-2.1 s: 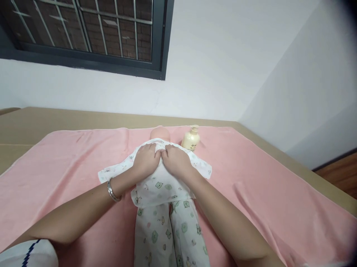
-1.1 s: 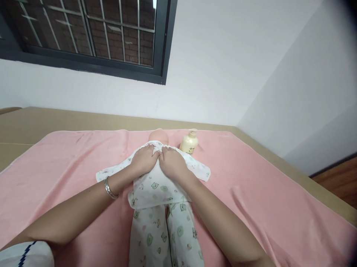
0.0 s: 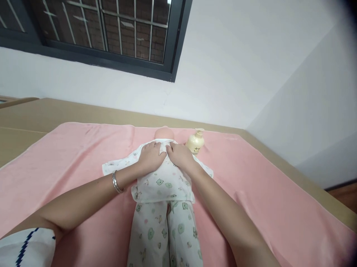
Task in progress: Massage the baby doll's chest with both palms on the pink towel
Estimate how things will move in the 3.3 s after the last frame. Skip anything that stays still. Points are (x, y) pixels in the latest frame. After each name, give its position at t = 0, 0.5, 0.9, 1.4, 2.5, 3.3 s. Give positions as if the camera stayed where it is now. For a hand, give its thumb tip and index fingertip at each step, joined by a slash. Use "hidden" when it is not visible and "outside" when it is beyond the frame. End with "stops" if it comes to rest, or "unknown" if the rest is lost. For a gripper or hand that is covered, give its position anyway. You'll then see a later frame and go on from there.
left hand: (163, 151)/(162, 147) (160, 151)/(159, 149) (160, 152)/(159, 155) (160, 154)/(158, 153) outside outside
right hand: (169, 144)/(170, 148) (166, 149)/(165, 152) (165, 147)/(166, 148) (163, 147)/(165, 145) stops

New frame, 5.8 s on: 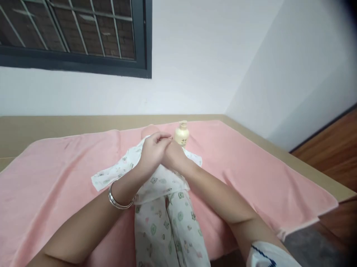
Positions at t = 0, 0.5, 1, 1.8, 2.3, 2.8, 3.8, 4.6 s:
baby doll in white patterned pajamas: (160, 180) (161, 176) (161, 176) (161, 176) (161, 176) (161, 176) (155, 174) (156, 175)
left hand: (172, 142)/(175, 137) (162, 115)/(173, 121) (161, 126)/(170, 128) (160, 141)/(154, 127) (123, 128)/(124, 116) (158, 146)/(151, 132) (146, 145)/(149, 140) (141, 144)/(144, 138)
right hand: (157, 143)/(154, 146) (183, 128)/(180, 116) (176, 130)/(178, 119) (137, 169)/(145, 126) (118, 224)/(135, 142) (157, 136)/(149, 126) (153, 145)/(149, 139) (148, 154)/(140, 147)

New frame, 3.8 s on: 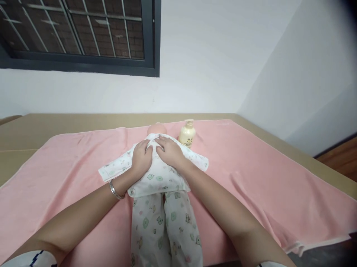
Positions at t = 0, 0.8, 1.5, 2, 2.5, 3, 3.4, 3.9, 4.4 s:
left hand: (151, 145)/(154, 141) (146, 144)/(149, 138) (156, 148)/(154, 140) (153, 143)/(154, 138) (155, 143)/(156, 138) (155, 143)/(157, 138) (155, 145)/(157, 140) (158, 149)/(160, 142) (157, 151)/(160, 142)
right hand: (158, 145)/(155, 139) (153, 154)/(145, 147) (161, 145)/(155, 140) (156, 152)/(159, 141) (158, 148)/(159, 139) (155, 147)/(156, 141) (159, 148)/(159, 142) (163, 145)/(161, 140) (163, 143)/(162, 140)

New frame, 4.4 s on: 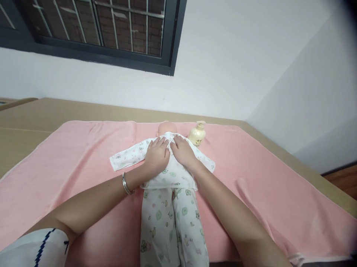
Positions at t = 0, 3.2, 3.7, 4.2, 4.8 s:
baby doll in white patterned pajamas: (169, 174) (157, 167) (168, 169) (172, 171) (167, 176)
left hand: (166, 149)/(169, 141) (144, 170)/(150, 172) (158, 166)/(163, 160) (174, 138)/(172, 134) (164, 142)/(165, 140)

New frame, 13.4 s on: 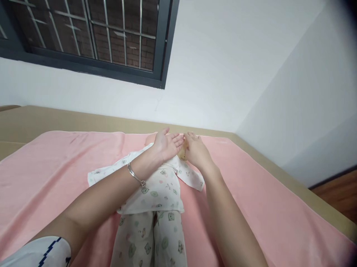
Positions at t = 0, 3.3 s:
left hand: (170, 128)/(179, 133) (128, 140)/(151, 133)
right hand: (190, 145)/(184, 134) (90, 236)/(135, 157)

